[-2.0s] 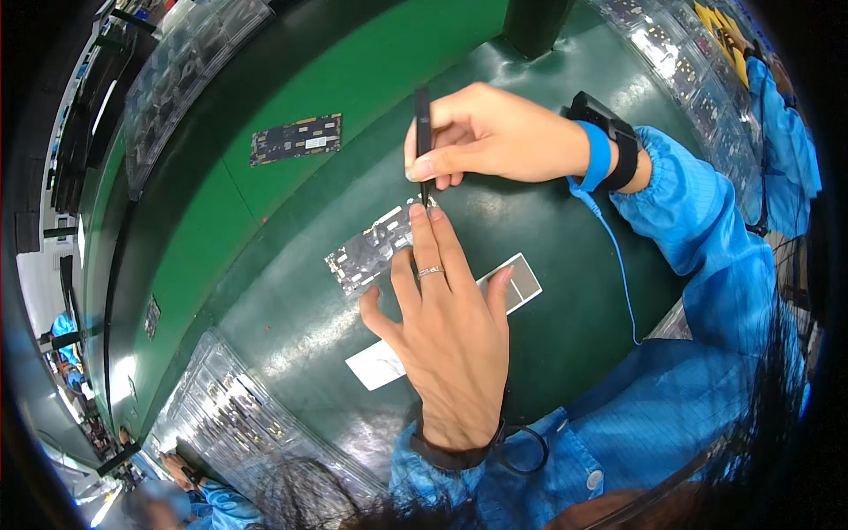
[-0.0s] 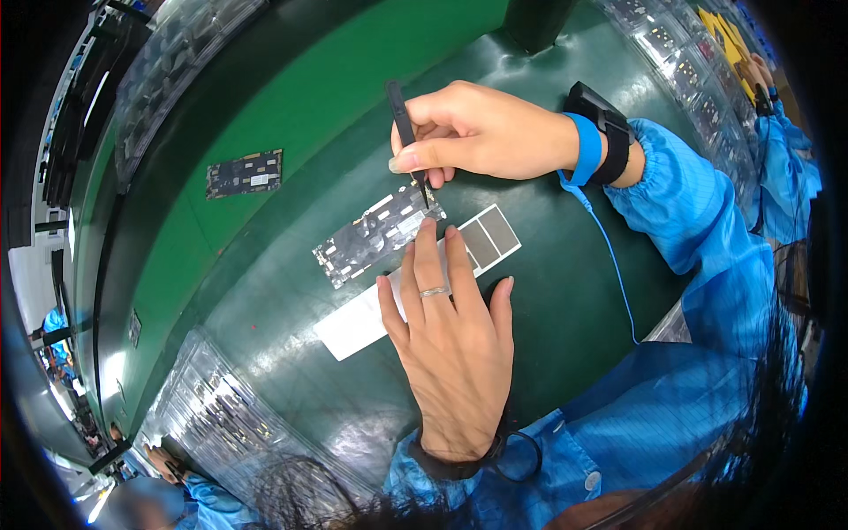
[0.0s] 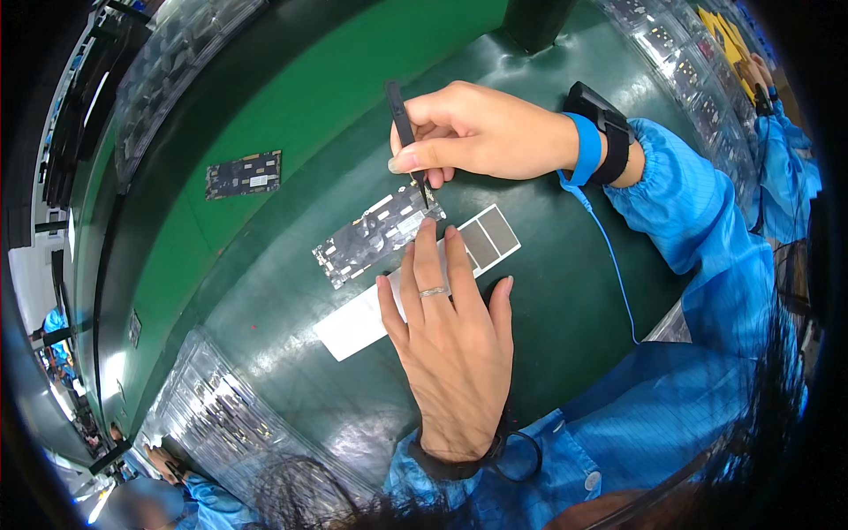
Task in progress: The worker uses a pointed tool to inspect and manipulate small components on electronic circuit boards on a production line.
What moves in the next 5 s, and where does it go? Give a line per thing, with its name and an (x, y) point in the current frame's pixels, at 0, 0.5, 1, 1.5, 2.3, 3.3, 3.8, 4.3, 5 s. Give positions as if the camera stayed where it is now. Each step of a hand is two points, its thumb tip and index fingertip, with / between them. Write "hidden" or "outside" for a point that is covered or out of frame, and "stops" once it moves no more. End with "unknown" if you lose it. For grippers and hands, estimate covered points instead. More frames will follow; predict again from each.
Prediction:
black tweezers: (407, 139) (424, 141) (484, 177) (484, 142) (426, 132) (615, 350) hidden hidden hidden
white sticker strip with gray pads: (413, 284) (413, 284) (432, 283) (434, 273) (419, 263) stops
black circuit board: (378, 235) (370, 232) (407, 211) (407, 211) (399, 220) (336, 177) hidden hidden hidden
left hand: (502, 288)/(449, 240) (502, 276)/(435, 222) (546, 325)/(491, 269) (545, 305)/(483, 251) (513, 270)/(445, 225) (352, 189)/(334, 161) (410, 77)/(399, 58) (606, 251)/(612, 197) (690, 308)/(692, 306)
right hand: (398, 170)/(407, 170) (424, 193)/(419, 180) (480, 211)/(477, 204) (469, 167)/(461, 173) (404, 151)/(413, 159) (603, 381)/(588, 353) (702, 347)/(708, 342) (688, 297)/(701, 284) (692, 277)/(703, 255)

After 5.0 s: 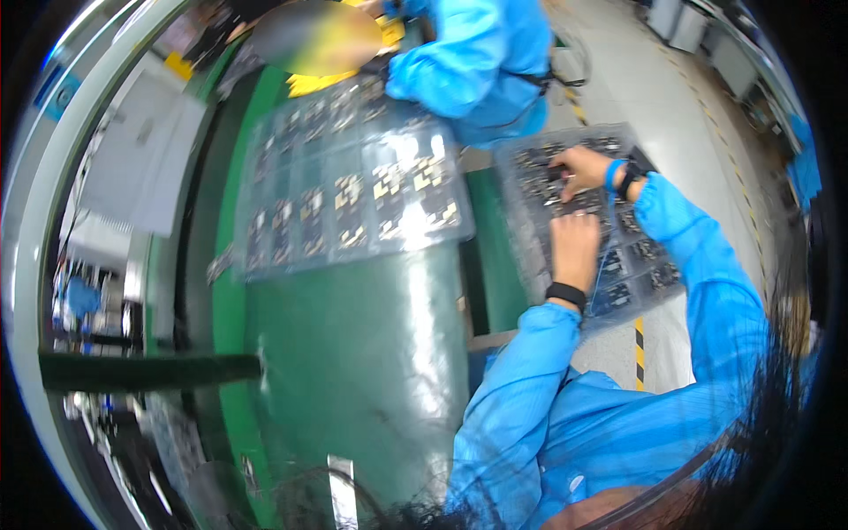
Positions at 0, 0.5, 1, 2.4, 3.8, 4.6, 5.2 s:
black tweezers: hidden hidden hidden (326, 482) (294, 456) stops
white sticker strip with gray pads: (343, 493) (343, 493) (343, 493) (369, 510) (364, 505) stops
black circuit board: hidden (296, 458) (307, 497) (324, 508) hidden hidden (325, 504)
black circuit board: hidden hidden (265, 460) (289, 484) stops
black circuit board: hidden hidden (273, 472) (307, 495) stops
left hand: (589, 233)/(589, 228) (305, 465)/(292, 459) (366, 496)/(327, 491) (428, 495)/(377, 490) unknown
right hand: (568, 200)/(554, 169) (596, 167)/(587, 144) (290, 463)/(266, 443) (331, 496)/(334, 489) (308, 475)/(308, 466) (304, 475)/(307, 466) (314, 476)/(310, 467)

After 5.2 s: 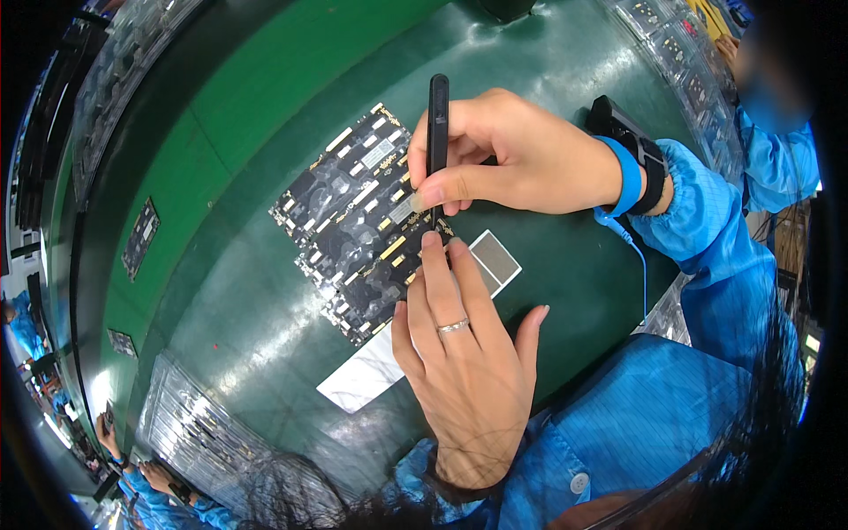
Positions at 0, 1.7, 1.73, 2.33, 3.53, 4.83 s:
black tweezers: (436, 146) (433, 158) (430, 155) (424, 160) (470, 217) (362, 187)
white sticker strip with gray pads: (415, 327) (415, 327) (415, 327) (415, 327) (417, 331) (432, 330)
left hand: (533, 312)/(458, 249) (539, 337)/(477, 284) (539, 338)/(477, 284) (539, 339)/(476, 283) (541, 386)/(483, 331) (519, 339)/(445, 286)
right hand: (428, 207)/(422, 183) (425, 212)/(429, 198) (423, 211)/(427, 197) (418, 216)/(421, 207) (460, 280)/(458, 256) (364, 248)/(369, 225)

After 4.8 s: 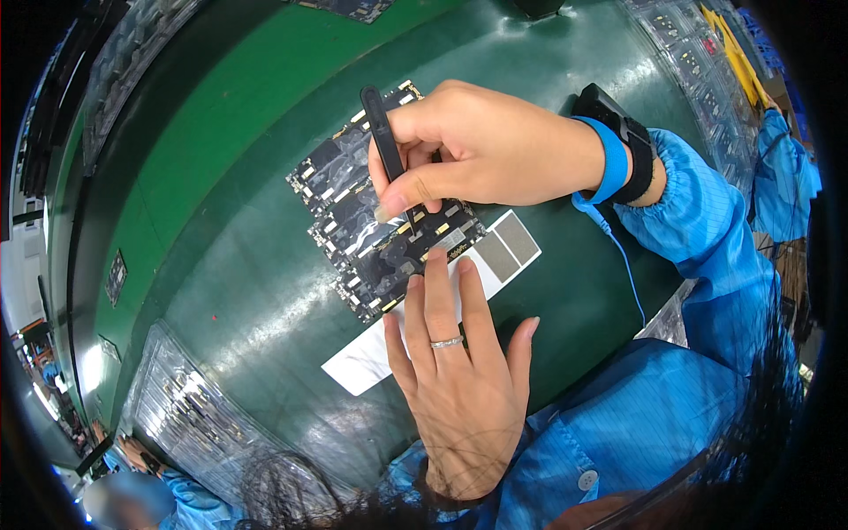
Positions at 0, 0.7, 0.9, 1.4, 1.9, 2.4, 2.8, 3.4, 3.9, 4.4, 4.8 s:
black tweezers: (390, 156) (473, 18) (476, 4) (475, 11) (491, 0) (501, 142) (524, 149) (554, 164) (489, 205) (535, 211) (533, 207)
white sticker strip with gray pads: (431, 307) (431, 307) (431, 307) (431, 307) (431, 307) (431, 307) (431, 307) (431, 307) (444, 320) (447, 314) (448, 321)
black circuit board: (409, 261) (423, 277) (411, 274) (144, 218) stops
black circuit board: (344, 5) (344, 5) (344, 5) (291, 23) (301, 49) (437, 270) (441, 264) (448, 298) (440, 268) (437, 260) (437, 260)
left hand: (527, 324)/(460, 262) (413, 296)/(345, 268) (386, 291)/(358, 268) (304, 35)/(243, 2) (282, 66)/(260, 64) (420, 288)/(388, 260) (431, 303)/(395, 257) (503, 286)/(473, 268) (531, 367)/(501, 313) (553, 343)/(521, 282) (556, 350)/(524, 290)
right hand: (387, 214)/(393, 194) (442, 41)/(423, 39) (446, 18)/(430, 18) (442, 26)/(429, 21) (458, 5)/(441, 6) (490, 182)/(477, 170) (512, 186)/(499, 161) (529, 183)/(513, 145) (475, 234)/(455, 203) (535, 255)/(516, 233) (522, 254)/(513, 226)

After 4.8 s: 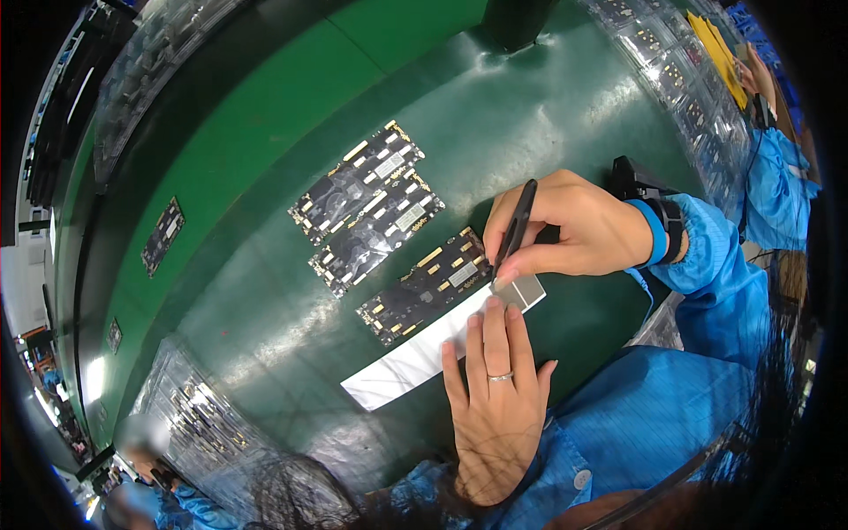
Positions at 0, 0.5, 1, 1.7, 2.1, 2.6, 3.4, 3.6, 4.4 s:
black tweezers: (513, 232) (510, 208) (456, 173) (500, 152) (507, 228) (504, 223) (464, 192) (455, 194) (471, 203)
left hand: (548, 368)/(511, 311) (547, 366)/(510, 314) (541, 331)/(489, 275) (551, 331)/(488, 275) (561, 382)/(510, 321) (558, 373)/(510, 320) (542, 352)/(498, 302) (544, 353)/(495, 299) (548, 347)/(489, 296)
right hand: (503, 277)/(495, 251) (491, 258)/(488, 239) (447, 220)/(448, 207) (482, 214)/(474, 196) (497, 276)/(495, 252) (499, 273)/(496, 253) (456, 243)/(459, 233) (452, 245)/(457, 234) (466, 258)/(468, 238)

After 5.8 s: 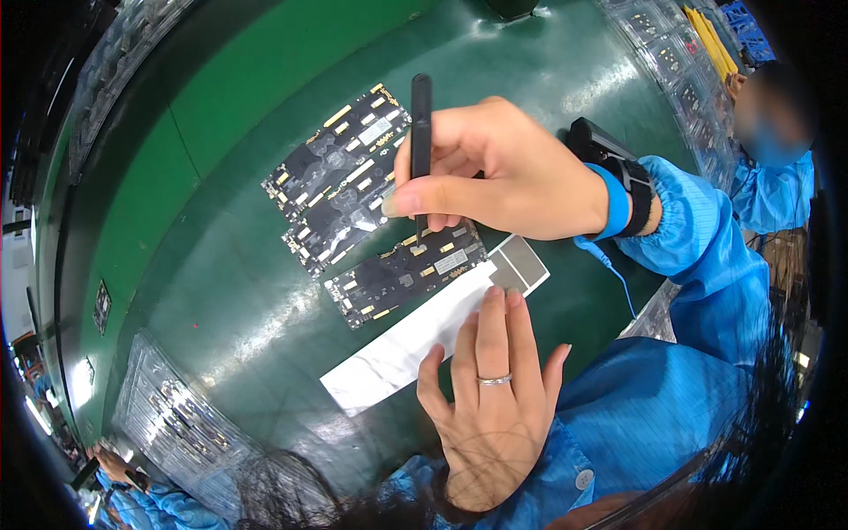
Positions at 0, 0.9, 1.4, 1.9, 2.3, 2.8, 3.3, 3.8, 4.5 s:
black tweezers: (420, 152) (402, 164) (399, 166) (491, 123) (521, 175) (498, 183) (485, 186) (385, 56) (381, 70)
white sticker strip with gray pads: (435, 331) (436, 322) (436, 322) (436, 322) (436, 322) (436, 322) (431, 322) (378, 273) (373, 255)
black circuit board: (405, 272) (405, 272) (406, 271) (407, 269) (416, 239) (248, 69) stops
left hand: (558, 358)/(508, 300) (518, 326)/(455, 274) (520, 327)/(457, 272) (513, 322)/(451, 258) (408, 265)/(388, 239) (391, 261)/(347, 185) (561, 356)/(512, 283) (524, 303)/(462, 236) (495, 251)/(416, 168)
right hand: (396, 206)/(408, 199) (384, 224)/(423, 209) (385, 222)/(418, 208) (454, 189)/(446, 163) (514, 230)/(506, 215) (497, 234)/(494, 222) (485, 239)/(482, 224) (360, 88)/(364, 100) (358, 106)/(373, 111)

